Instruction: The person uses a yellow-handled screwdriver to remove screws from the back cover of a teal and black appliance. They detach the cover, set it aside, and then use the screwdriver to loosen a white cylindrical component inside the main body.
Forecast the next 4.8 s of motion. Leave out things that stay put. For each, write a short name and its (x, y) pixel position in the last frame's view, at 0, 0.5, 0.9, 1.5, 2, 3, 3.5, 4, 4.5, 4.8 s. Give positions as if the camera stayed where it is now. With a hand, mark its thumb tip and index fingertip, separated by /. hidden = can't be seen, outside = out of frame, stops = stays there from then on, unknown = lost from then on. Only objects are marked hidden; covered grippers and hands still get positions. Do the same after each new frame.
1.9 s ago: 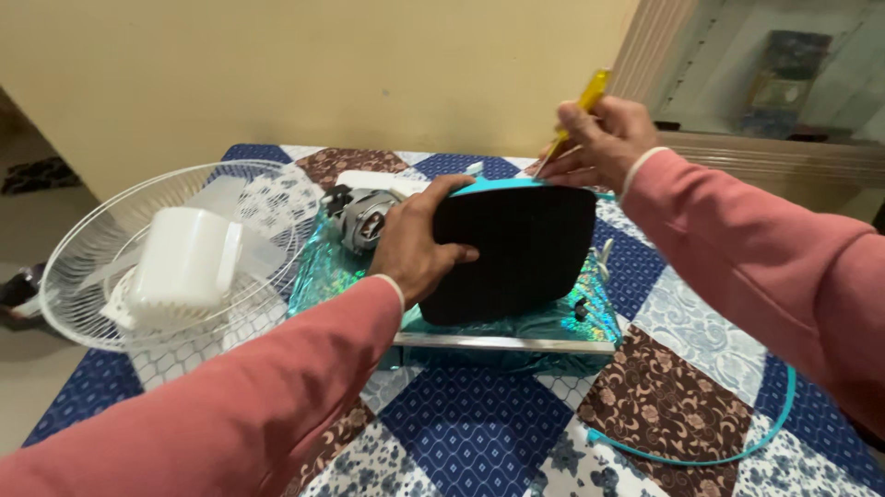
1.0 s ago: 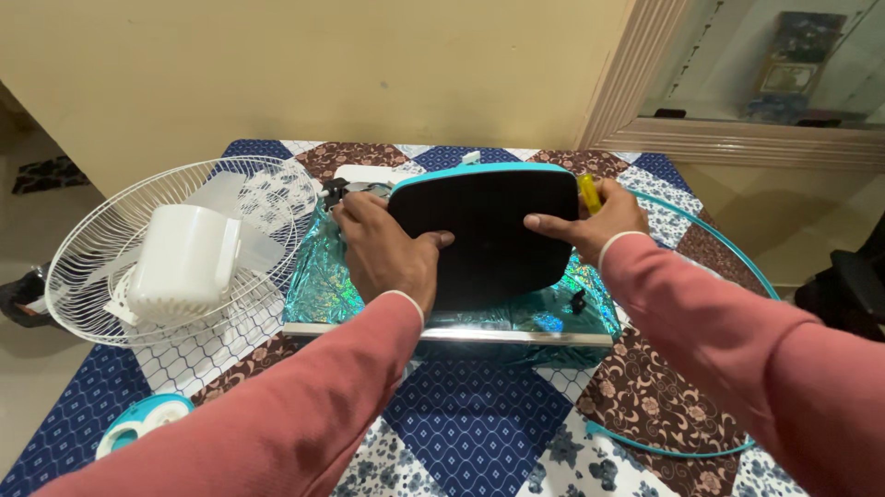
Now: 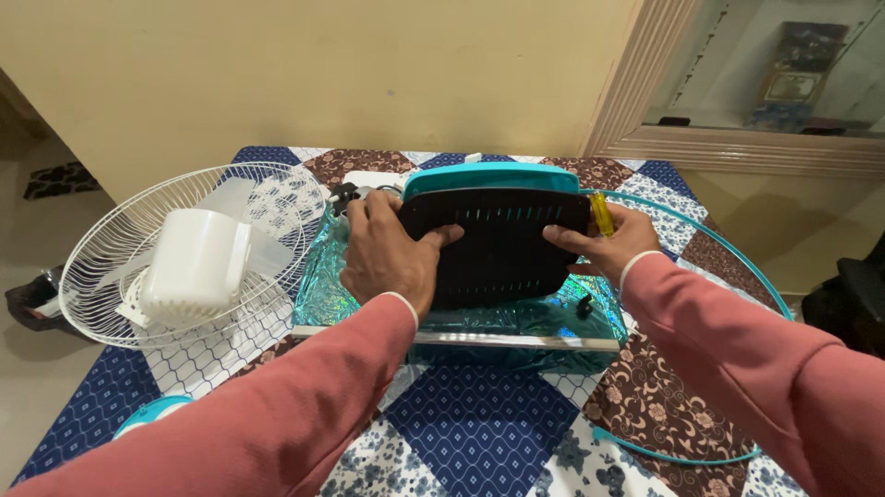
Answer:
yellow-handled screwdriver: (602, 217) (619, 228) (617, 226) (608, 256) (568, 305) (347, 337) (361, 277) (398, 320) (373, 440) (393, 438)
black vented cover: (495, 247) (500, 255) (484, 237) (456, 255) (411, 246) (286, 273) (345, 338) (328, 347) (348, 370) (359, 370)
left hand: (458, 231)/(395, 206) (432, 237)/(385, 231) (393, 226)/(349, 220) (286, 293)/(288, 329) (201, 459)/(189, 398) outside outside/(4, 496) outside outside outside
right hand: (552, 233)/(561, 220) (571, 235)/(586, 223) (569, 221)/(577, 222) (565, 259)/(555, 263) (529, 343)/(553, 283) (302, 376)/(334, 329) (335, 311)/(330, 283) (351, 342)/(363, 314) (349, 472)/(365, 454) (376, 466)/(382, 449)

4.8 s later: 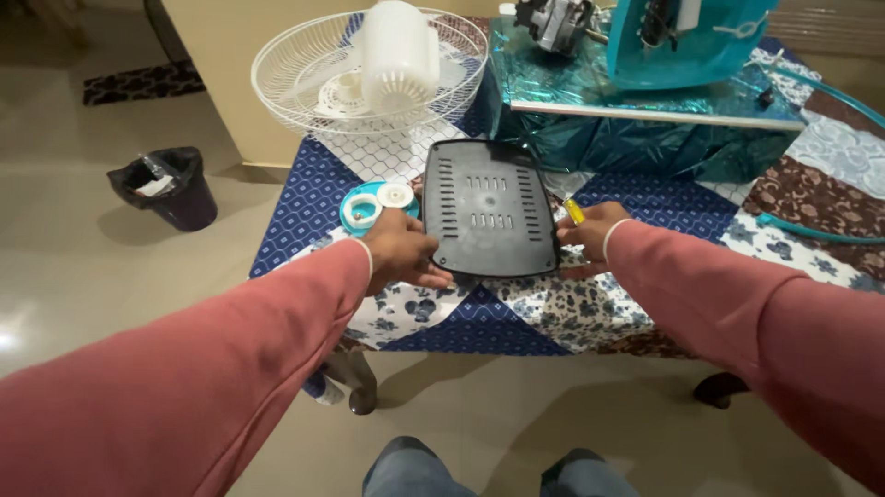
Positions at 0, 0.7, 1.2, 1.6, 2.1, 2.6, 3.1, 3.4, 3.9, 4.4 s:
yellow-handled screwdriver: (575, 213) (575, 209) (625, 156) (741, 112) outside (859, 1) (816, 6) (811, 9) outside outside
black vented cover: (488, 207) (485, 218) (463, 232) stops
teal fan base housing: (684, 34) (684, 34) (684, 34) (684, 34) (684, 34) (684, 34) (684, 34) (675, 18) (673, 28) (692, 5)
left hand: (438, 245)/(440, 247) (438, 247)/(418, 238) (454, 164)/(449, 170) (557, 106)/(550, 116) (702, 97)/(690, 106) (699, 18)/(690, 25) outside outside outside outside
right hand: (562, 235)/(558, 229) (560, 227)/(557, 227) (603, 173)/(597, 177) (712, 126)/(698, 135) outside/(865, 115) outside/(813, 34) outside/(778, 20) (792, 2)/(777, 23) (769, 29)/outside outside

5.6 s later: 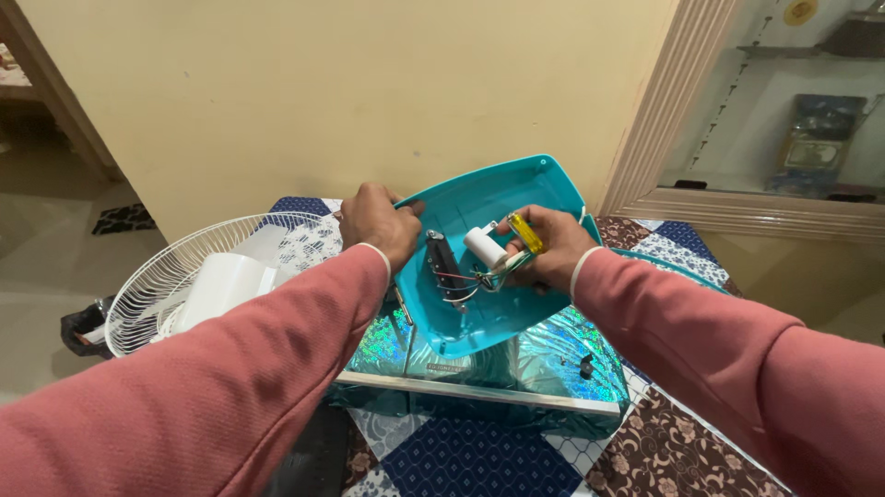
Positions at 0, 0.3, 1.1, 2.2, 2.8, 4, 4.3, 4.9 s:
yellow-handled screwdriver: (526, 233) (532, 237) (531, 230) (550, 225) (534, 243) (537, 246) (537, 248) (540, 255)
teal fan base housing: (491, 255) (484, 252) (492, 252) (500, 281) stops
white cylindrical capacitor: (485, 247) (483, 243) (489, 244) (497, 269) stops
left hand: (417, 210)/(409, 212) (411, 211)/(404, 211) (425, 207)/(416, 207) (471, 211)/(441, 228) (476, 214)/(454, 225) (476, 258)/(448, 236) (478, 257)/(448, 237) (478, 260)/(442, 231)
right hand: (506, 278)/(501, 232) (512, 272)/(515, 242) (496, 262)/(501, 240) (551, 221)/(557, 223) (546, 245)/(548, 255) (544, 240)/(552, 252) (544, 241)/(555, 256) (547, 240)/(544, 272)

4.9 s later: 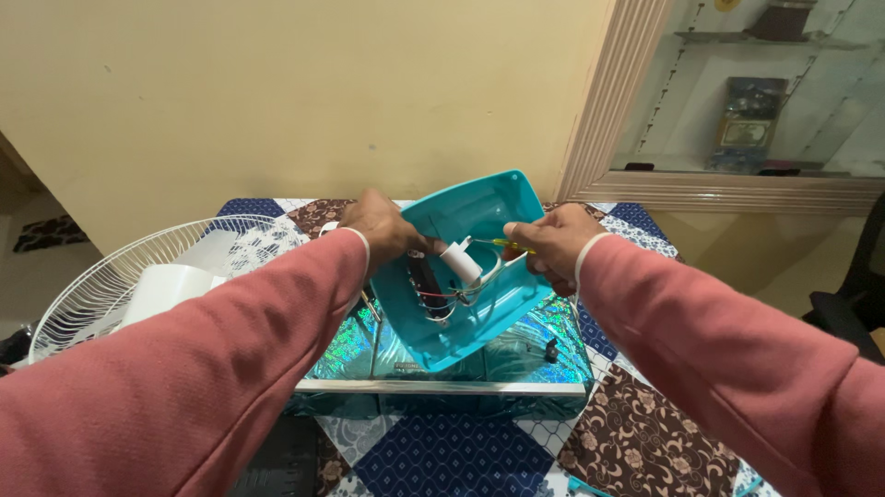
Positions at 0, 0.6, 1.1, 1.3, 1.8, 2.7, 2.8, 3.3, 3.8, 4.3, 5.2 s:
yellow-handled screwdriver: (503, 243) (496, 244) (504, 225) (492, 227) (503, 235) (491, 233) (491, 231) (503, 231) (491, 232) (499, 228) (482, 234)
right hand: (509, 228)/(508, 260) (498, 231)/(514, 246) (492, 234)/(500, 223) (493, 219)/(508, 226) (506, 216)/(507, 238) (490, 227)/(505, 230) (492, 230)/(506, 229) (484, 238)/(500, 229) (489, 241)/(511, 244) (484, 236)/(502, 231) (485, 233)/(515, 239)

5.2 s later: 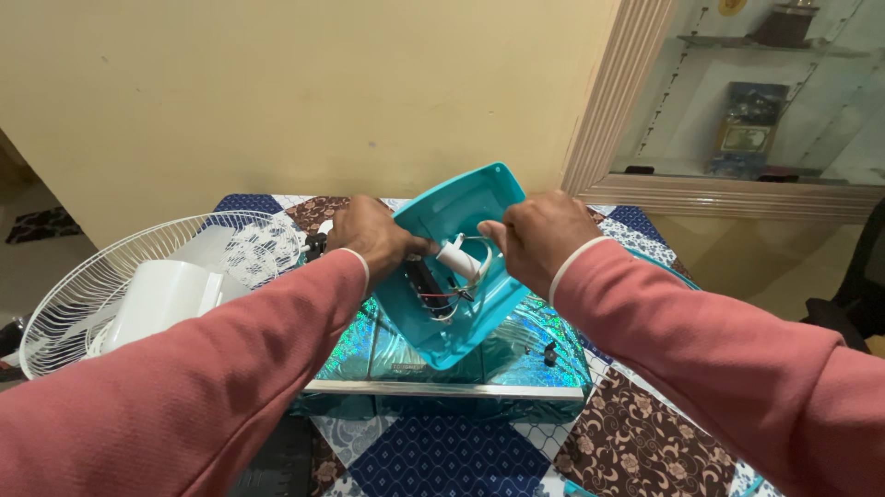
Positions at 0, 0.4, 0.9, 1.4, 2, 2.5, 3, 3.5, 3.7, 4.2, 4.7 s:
yellow-handled screwdriver: (483, 236) (490, 233) (504, 232) (490, 233) (501, 240) (489, 236) (501, 233) (492, 214) (474, 219) (455, 233) (470, 221)
right hand: (486, 235)/(516, 242) (494, 240)/(504, 236) (486, 235)/(500, 225) (491, 231)/(501, 230) (497, 248)/(497, 233) (496, 237)/(499, 231) (514, 250)/(497, 232) (475, 231)/(490, 234) (463, 232)/(482, 228) (466, 246)/(463, 229) (465, 235)/(480, 229)

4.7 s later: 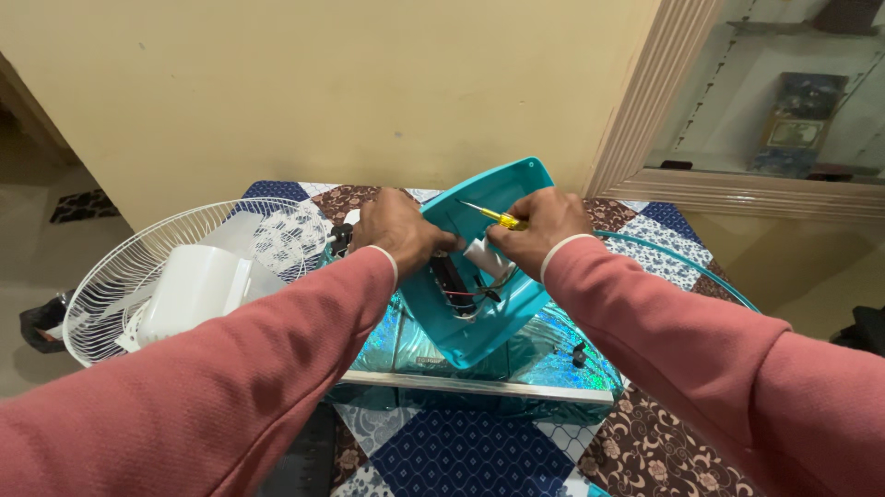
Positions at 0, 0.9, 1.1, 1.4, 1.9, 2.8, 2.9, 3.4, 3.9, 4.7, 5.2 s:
yellow-handled screwdriver: (499, 217) (501, 221) (500, 224) (496, 223) (512, 244) (525, 273) (521, 269) (530, 269) (515, 272) (406, 310) (203, 397)
teal fan base housing: (474, 262) (476, 267) (475, 268) (475, 269) (477, 282) (503, 299) stops
white cylindrical capacitor: (487, 258) (487, 263) (487, 264) (486, 265) (487, 279) (494, 306) (498, 307) (494, 301) (499, 315) (456, 362) (418, 404)
left hand: (460, 250)/(415, 226) (459, 252)/(416, 226) (459, 253)/(418, 228) (457, 253)/(418, 229) (456, 264)/(431, 247) (495, 293)/(458, 249) (505, 325)/(478, 279) (475, 301)/(467, 296) (477, 309)/(481, 286) (389, 368)/(380, 360) (135, 483)/(143, 464)
right hand: (493, 232)/(509, 226) (491, 236)/(509, 233) (494, 238)/(509, 231) (495, 242)/(508, 228) (507, 261)/(520, 252) (519, 287)/(523, 290) (520, 282)/(516, 293) (526, 288)/(528, 288) (513, 292)/(515, 298) (400, 331)/(408, 335) (201, 416)/(227, 422)

